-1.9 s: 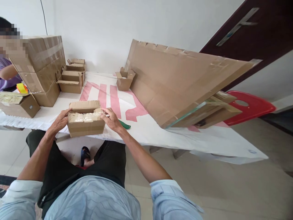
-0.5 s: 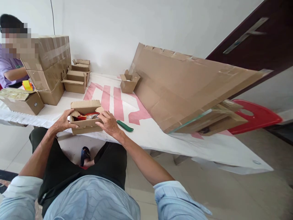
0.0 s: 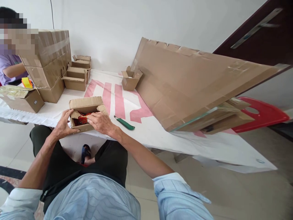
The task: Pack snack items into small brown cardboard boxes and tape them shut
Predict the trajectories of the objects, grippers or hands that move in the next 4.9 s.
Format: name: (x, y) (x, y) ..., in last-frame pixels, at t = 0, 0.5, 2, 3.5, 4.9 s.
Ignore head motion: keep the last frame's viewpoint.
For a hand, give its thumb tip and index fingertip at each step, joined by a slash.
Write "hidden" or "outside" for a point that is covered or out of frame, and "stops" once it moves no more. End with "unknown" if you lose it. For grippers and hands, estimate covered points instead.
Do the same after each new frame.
red snack packet: (84, 119) (90, 118) (89, 98) (87, 94) (87, 95)
right hand: (88, 120)/(87, 121) (101, 115)/(102, 115) (100, 93)/(104, 97) (91, 99)/(90, 98) unknown

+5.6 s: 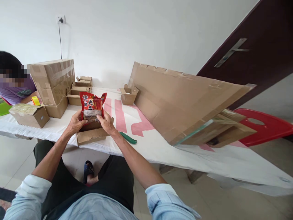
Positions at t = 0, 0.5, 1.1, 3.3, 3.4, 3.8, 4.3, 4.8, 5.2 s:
small brown cardboard box: (92, 132) (92, 132) (92, 132) hidden (90, 135) (86, 115) (79, 103) stops
red snack packet: (92, 107) (94, 101) (69, 76) (89, 97) (89, 97) (89, 97) (89, 97) (89, 97) hidden
left hand: (90, 122)/(88, 112) (92, 117)/(90, 110) (79, 95)/(72, 87) (93, 110)/(91, 110) (96, 126)/(97, 122) (82, 121)/(82, 122) (75, 108)/(77, 103) (81, 113)/(67, 104) (82, 111)/(69, 101)
right hand: (96, 115)/(95, 111) (97, 109)/(95, 106) (117, 103)/(114, 107) unknown

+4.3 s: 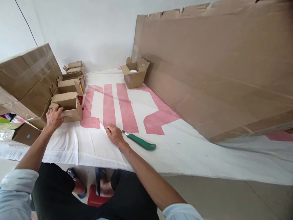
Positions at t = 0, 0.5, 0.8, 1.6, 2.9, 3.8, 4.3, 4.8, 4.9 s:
small brown cardboard box: (67, 108) (66, 107) (68, 104) (70, 102) (67, 111) stops
small brown cardboard box: (21, 134) (21, 134) (21, 134) (21, 134) hidden (89, 136) (89, 134) (90, 136) (91, 137)
left hand: (63, 117)/(65, 109) (73, 120)/(54, 112) (75, 115)/(56, 107) (76, 110)/(59, 104) unknown
right hand: (107, 129)/(106, 133) (107, 129)/(106, 132) (107, 129)/(106, 133) (107, 129)/(105, 133) (108, 133)/(106, 135) (113, 139)/(112, 141) (109, 140)/(106, 137) (107, 146)/(101, 141) (107, 146)/(102, 141)

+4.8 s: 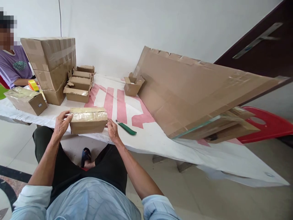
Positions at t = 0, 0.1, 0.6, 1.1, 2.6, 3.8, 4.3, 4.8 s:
green utility knife: (127, 128) (127, 128) (127, 128) (124, 126) (113, 117) (94, 123) (86, 122) (83, 120)
left hand: (72, 114)/(72, 112) (72, 115)/(73, 113) (73, 117)/(72, 114) (75, 117)/(75, 114) (74, 122)/(76, 120) (75, 130)/(77, 123) stops
right hand: (107, 120)/(102, 119) (108, 120)/(102, 119) (111, 122)/(109, 120) (124, 128)/(126, 129) (113, 120)/(111, 121) (98, 124)/(94, 124) (88, 121)/(87, 124) (85, 118)/(86, 121)

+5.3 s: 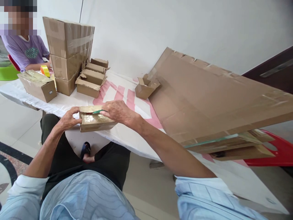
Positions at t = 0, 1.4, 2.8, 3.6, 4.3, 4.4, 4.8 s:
small brown cardboard box: (97, 119) (98, 120) (96, 113) stops
green utility knife: (98, 112) (119, 107) hidden (147, 127) stops
left hand: (84, 120)/(87, 114) (87, 118)/(89, 110) (84, 107)/(81, 100) (87, 112)/(82, 101) (81, 102)/(82, 94) (77, 102)/(78, 92) (85, 108)/(85, 108)
right hand: (100, 111)/(104, 113) (118, 108)/(115, 111) (122, 112)/(118, 110) (106, 113)/(109, 110) (118, 106)/(115, 102) (118, 107)/(116, 103) (114, 109)/(111, 110)

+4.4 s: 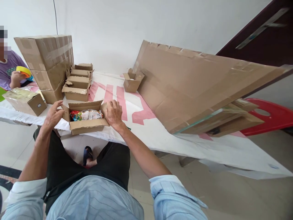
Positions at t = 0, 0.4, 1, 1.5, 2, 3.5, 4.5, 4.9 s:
small brown cardboard box: (87, 118) (87, 118) (86, 118) (87, 120) (87, 120) (88, 118) (84, 128) (84, 128)
clear and red rice cracker bag: (87, 115) (87, 115) (87, 115) (87, 115) (82, 114) (82, 97) (75, 107) (73, 109)
left hand: (65, 112)/(66, 102) (74, 117)/(75, 116) (82, 124)/(77, 107) (80, 128)/(76, 105) (79, 127)/(74, 104) (79, 115)/(74, 100) (77, 123)/(70, 106) (77, 119)/(72, 104)
right hand: (107, 108)/(104, 105) (104, 111)/(102, 113) (95, 114)/(95, 114) (96, 113)/(95, 116) (94, 109)/(92, 112) (102, 89)/(101, 93) unknown

